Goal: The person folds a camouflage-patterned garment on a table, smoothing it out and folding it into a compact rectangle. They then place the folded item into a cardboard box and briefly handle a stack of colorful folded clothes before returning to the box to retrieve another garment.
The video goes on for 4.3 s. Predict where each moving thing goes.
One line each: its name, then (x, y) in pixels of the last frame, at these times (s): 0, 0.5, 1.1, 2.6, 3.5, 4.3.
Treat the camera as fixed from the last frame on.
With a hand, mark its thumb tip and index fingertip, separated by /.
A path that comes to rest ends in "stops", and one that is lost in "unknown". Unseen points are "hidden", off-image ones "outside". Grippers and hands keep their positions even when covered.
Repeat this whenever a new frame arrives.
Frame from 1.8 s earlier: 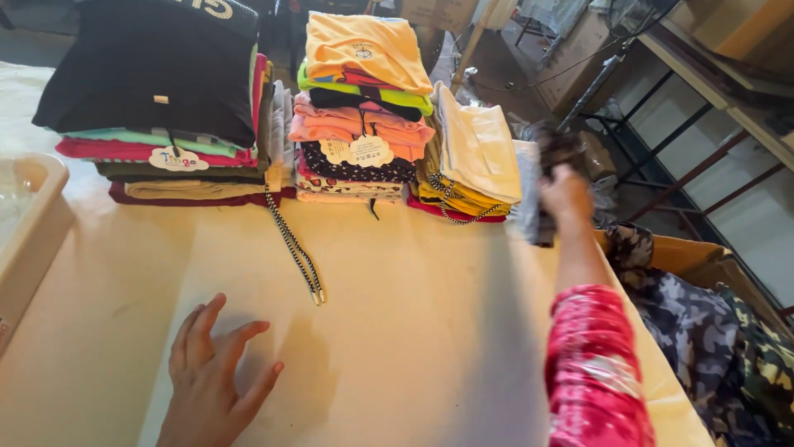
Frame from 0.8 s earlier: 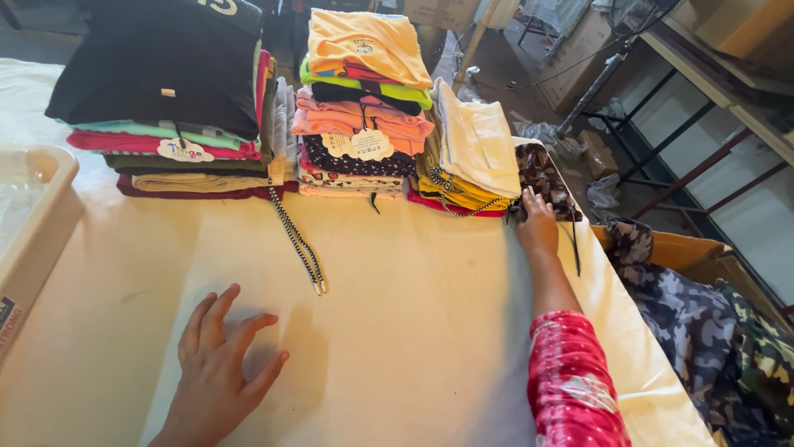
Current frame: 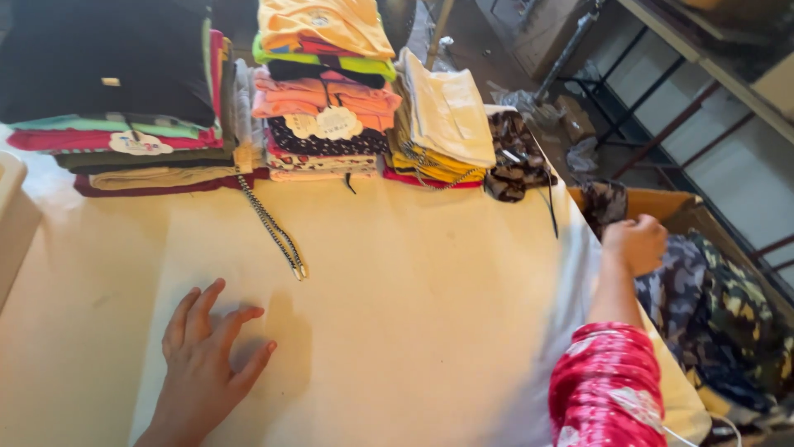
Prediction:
camouflage pants with black tag: (680, 298) (693, 285) (742, 313) (382, 350) (353, 337) (337, 388)
left hand: (269, 349)/(256, 317) (263, 354)/(251, 322) (263, 348)/(248, 322) (352, 314)/(356, 277) (247, 336)/(243, 328) (327, 374)/(299, 324)
right hand: (631, 222)/(643, 219) (668, 298)/(687, 304) (655, 144)/(657, 142) (454, 260)/(456, 229) (411, 295)/(367, 254) (390, 350)/(380, 346)

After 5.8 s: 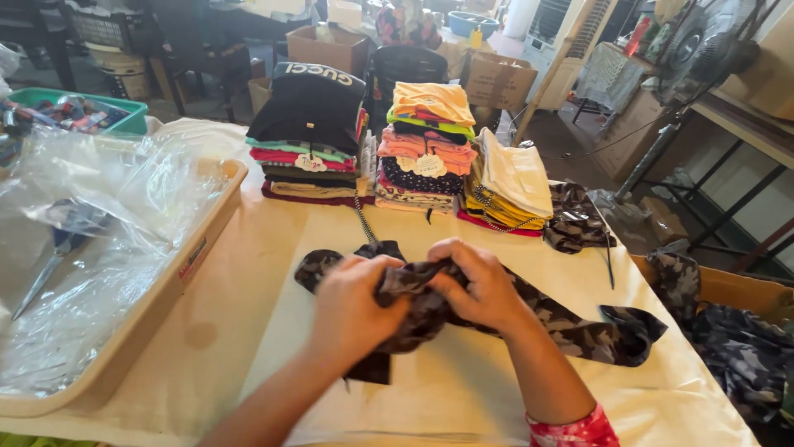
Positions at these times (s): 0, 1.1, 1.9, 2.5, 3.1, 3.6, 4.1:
camouflage pants with black tag: (434, 300) (300, 214) (463, 287) (468, 292) (471, 293) (473, 300) (467, 300)
right hand: (432, 277)/(437, 255) (348, 323)/(344, 298) (614, 344)/(599, 310) (503, 303)/(497, 296) (491, 342)/(487, 332) (502, 311)/(492, 293) (525, 279)/(522, 273)

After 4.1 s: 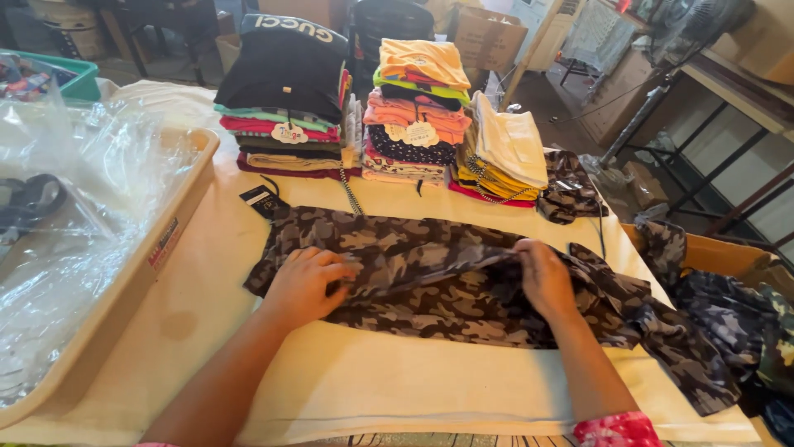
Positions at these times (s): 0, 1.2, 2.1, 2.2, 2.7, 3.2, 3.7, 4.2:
camouflage pants with black tag: (462, 279) (467, 290) (485, 270) (488, 270) (490, 271) (495, 271) (495, 274) (461, 259)
left hand: (342, 293)/(348, 276) (296, 273)/(256, 252) (275, 230)/(286, 231) (298, 237)/(310, 239) (295, 239)/(309, 243) (319, 251)/(328, 256) (326, 249)/(350, 261) (238, 190)/(245, 178)
right hand: (520, 256)/(518, 249) (483, 352)/(470, 330) (488, 297)/(484, 277) (486, 293)/(485, 276) (485, 288)/(489, 276) (490, 287)/(496, 274) (486, 293)/(489, 279) (503, 296)/(504, 271)

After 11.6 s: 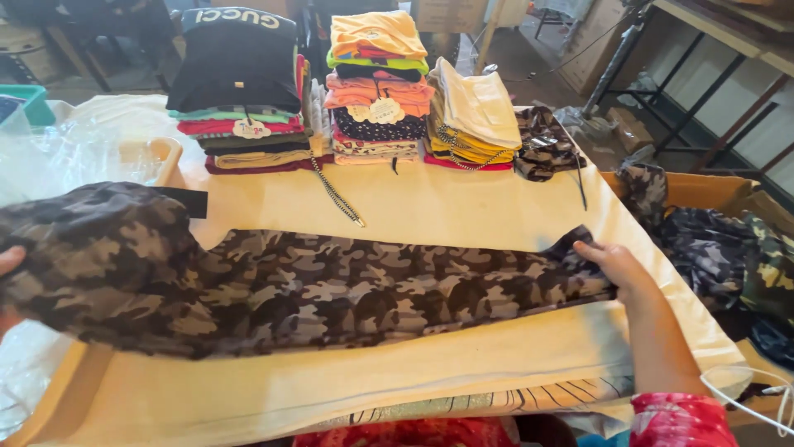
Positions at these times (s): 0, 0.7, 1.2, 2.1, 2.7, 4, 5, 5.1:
camouflage pants with black tag: (310, 288) (439, 258) (428, 266) (420, 271) (436, 271) (432, 275) (392, 276) (384, 276)
right hand: (578, 239)/(573, 250) (718, 261)/(758, 259) (722, 260)/(739, 279) (448, 268)/(447, 230) (679, 264)/(720, 279) (709, 307)/(709, 337) (602, 203)/(629, 168) (534, 204)/(556, 168)

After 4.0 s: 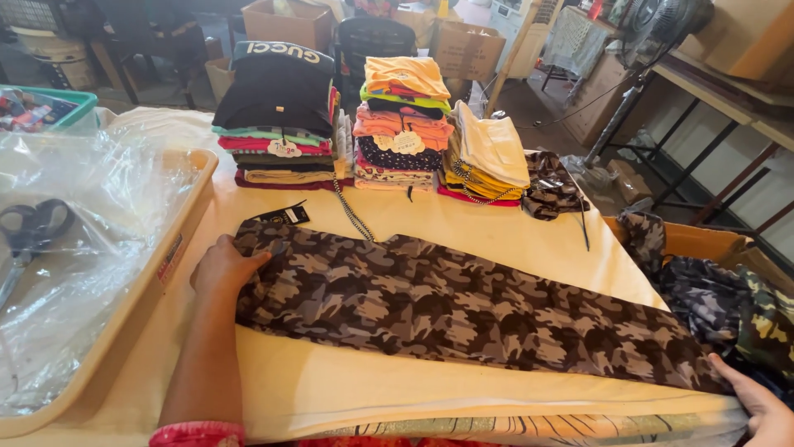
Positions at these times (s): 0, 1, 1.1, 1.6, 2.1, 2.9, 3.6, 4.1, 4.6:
camouflage pants with black tag: (447, 302) (411, 299) (406, 298) (386, 294) (372, 290) (376, 290) (378, 293) (370, 295) (331, 293)
left hand: (271, 257)/(232, 247) (346, 245)/(342, 235) (368, 260)/(373, 252) (371, 278)/(373, 262) (329, 281)/(324, 245) (330, 285)/(323, 235) (377, 282)/(379, 266) (461, 406)/(474, 346) (363, 255)/(369, 262)
right hand: (716, 357)/(716, 388) (616, 245)/(641, 214) (551, 241)/(573, 209) (414, 268)/(420, 233) (525, 245)/(534, 260) (515, 295)/(543, 301) (517, 345)/(549, 341) (520, 323)/(536, 316) (380, 330)/(380, 301)

